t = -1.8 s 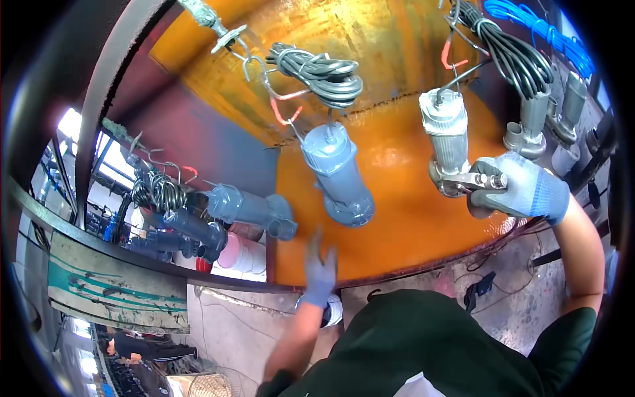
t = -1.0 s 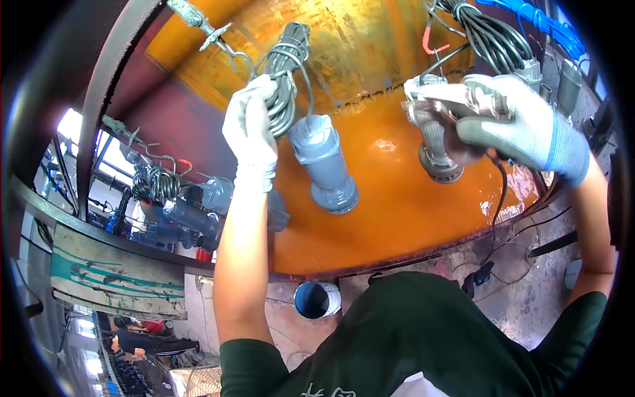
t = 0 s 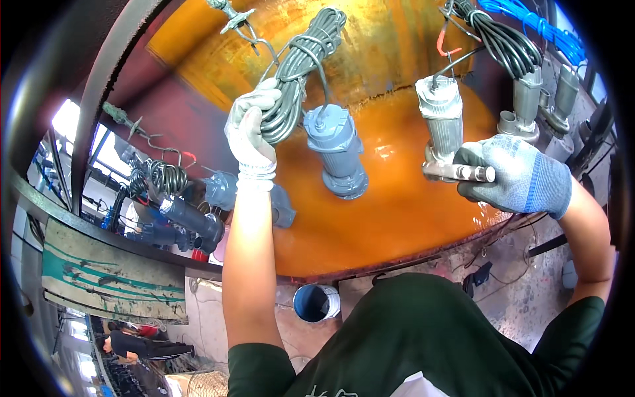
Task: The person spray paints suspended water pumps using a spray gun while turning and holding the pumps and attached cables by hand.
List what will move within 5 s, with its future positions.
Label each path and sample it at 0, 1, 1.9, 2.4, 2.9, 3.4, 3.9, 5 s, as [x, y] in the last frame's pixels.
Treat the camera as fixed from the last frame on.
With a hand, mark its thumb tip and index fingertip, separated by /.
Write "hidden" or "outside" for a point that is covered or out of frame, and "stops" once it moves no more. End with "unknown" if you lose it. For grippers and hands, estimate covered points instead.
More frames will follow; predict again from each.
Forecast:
metal spray gun: [456, 173] [469, 160] [430, 170] [457, 202] [471, 192] [445, 58] [438, 89] [454, 193]
coiled dark gray pump cable: [301, 73] [290, 77] [300, 69] [293, 78] [252, 104] [249, 86] [259, 73] [251, 101]
left hand: [256, 108]/[271, 103] [208, 117]/[212, 107] [222, 116]/[222, 106] [209, 114]/[199, 104] [216, 126]/[205, 102] [223, 130]/[212, 111] [224, 127]/[218, 107] [270, 136]/[241, 113]
right hand: [467, 190]/[471, 173] [475, 171]/[478, 158] [435, 184]/[440, 161] [464, 220]/[467, 207] [477, 205]/[472, 198] [456, 73]/[447, 61] [444, 98]/[453, 82] [457, 210]/[452, 194]

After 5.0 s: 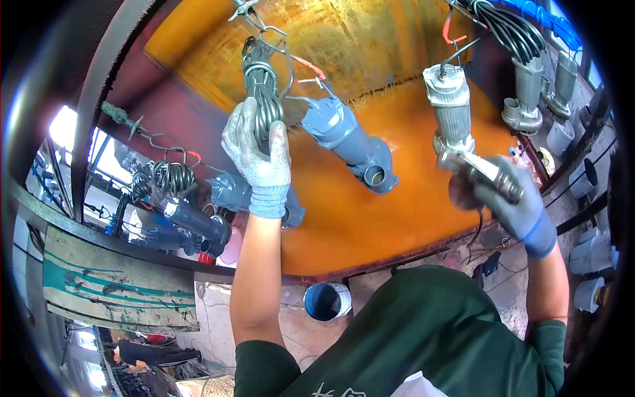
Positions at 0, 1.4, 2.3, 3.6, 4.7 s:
metal spray gun: [476, 176] [456, 147] [471, 223] [469, 293] [469, 296]
blue-gray painted water pump: [347, 142] [345, 156] stops
coiled dark gray pump cable: [261, 89] [290, 66] stops
left hand: [282, 125]/[250, 103] [336, 284]/[336, 279] [365, 342]/[367, 342] [350, 342]/[350, 340] [352, 345]/[355, 346]
right hand: [480, 193]/[474, 177] [457, 158]/[464, 153] [470, 237]/[467, 226] [466, 303]/[470, 294] [465, 304]/[470, 295]

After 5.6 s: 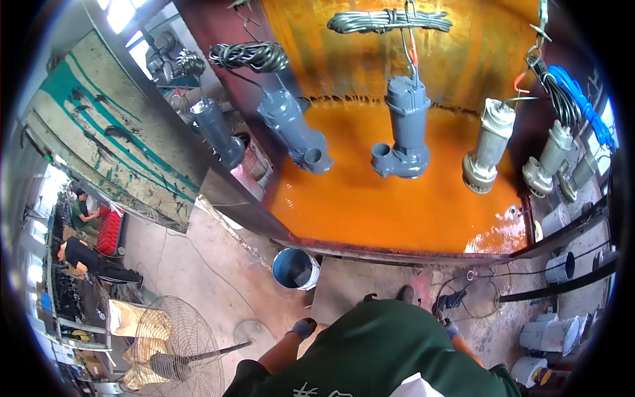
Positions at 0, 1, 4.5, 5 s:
metal spray gun: [442, 320] [434, 312] [422, 369] [425, 365]
right hand: [435, 325]/[440, 323] [429, 319]/[434, 314] [417, 367]/[417, 366] [421, 364]/[422, 363]

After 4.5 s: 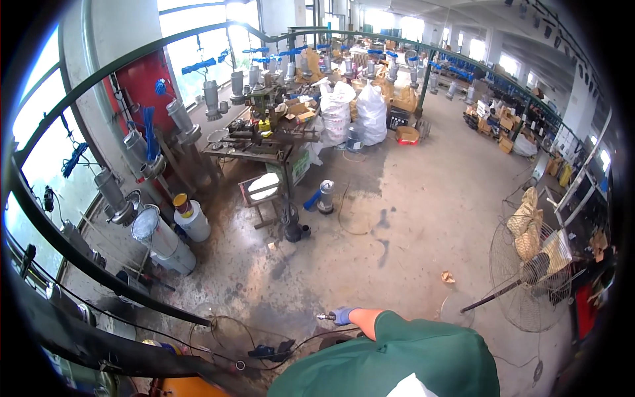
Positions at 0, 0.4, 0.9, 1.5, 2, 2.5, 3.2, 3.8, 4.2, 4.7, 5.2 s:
metal spray gun: [327, 317] [323, 320] [265, 363] outside outside outside outside outside outside outside outside
right hand: [334, 321]/[331, 320] [329, 324]/[326, 322] [272, 363]/[265, 360] outside outside outside outside outside outside outside outside

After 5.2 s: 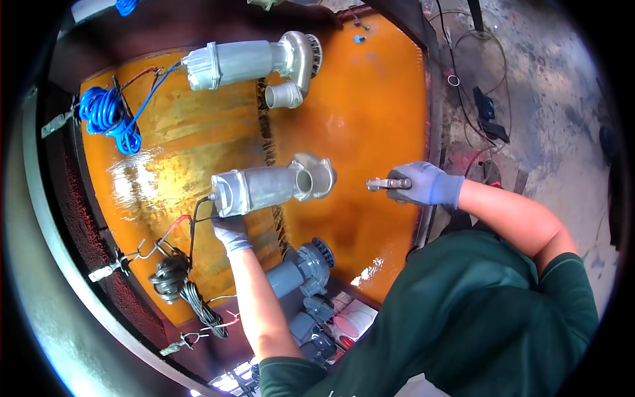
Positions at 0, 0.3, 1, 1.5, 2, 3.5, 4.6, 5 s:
metal spray gun: [388, 184] [385, 178] [386, 171] [390, 184] [416, 156] [406, 148] [412, 199] [409, 192]
silver water pump with black cable: [271, 187] [271, 186] [273, 197] [276, 201] [280, 197] [270, 194] stops
left hand: [217, 204]/[222, 189] [201, 214]/[215, 193] [219, 230]/[219, 226] [204, 248]/[217, 233] [220, 223]/[225, 214] [212, 212]/[216, 198] [209, 207]/[214, 193] [206, 210]/[214, 197]
right hand: [389, 197]/[396, 188] [387, 188]/[395, 183] [386, 178]/[394, 170] [397, 187]/[403, 176] [415, 170]/[419, 166] [403, 161]/[408, 160] [417, 206]/[420, 197] [415, 202]/[422, 192]

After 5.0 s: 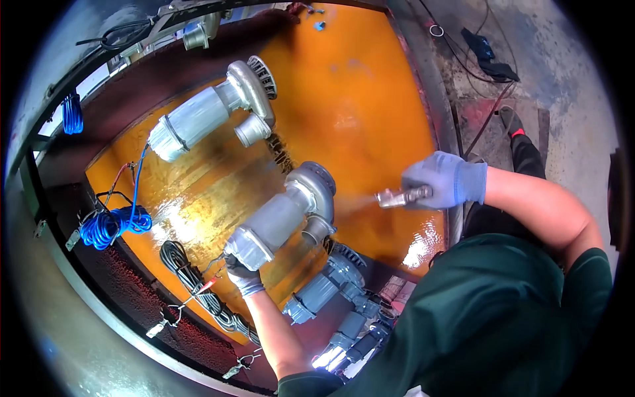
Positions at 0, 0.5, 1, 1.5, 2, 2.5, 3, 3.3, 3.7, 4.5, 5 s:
metal spray gun: [403, 197] [378, 187] [369, 215] [396, 151] [428, 170] [426, 177] [420, 154] [422, 152] [396, 215] [294, 261] [346, 230]
silver water pump with black cable: [282, 217] [285, 223] [290, 225] [286, 223] [276, 223] [273, 227] [280, 229] [286, 221] [281, 209] [283, 202] [250, 296]
left hand: [227, 252]/[232, 238] [227, 273]/[236, 261] [242, 268]/[245, 257] [242, 264]/[242, 255] [258, 247]/[242, 238] [251, 250]/[238, 244] [257, 251]/[243, 243] [238, 260]/[236, 245] [243, 247]/[244, 240] [241, 227]/[240, 224] [239, 296]/[228, 293]
right hand: [411, 208]/[418, 192] [385, 205]/[393, 190] [373, 216]/[383, 200] [395, 165]/[403, 156] [428, 174]/[428, 176] [430, 181]/[431, 179] [420, 165]/[421, 162] [425, 163]/[429, 151] [404, 227]/[399, 208] [308, 272]/[303, 258] [356, 245]/[355, 226]

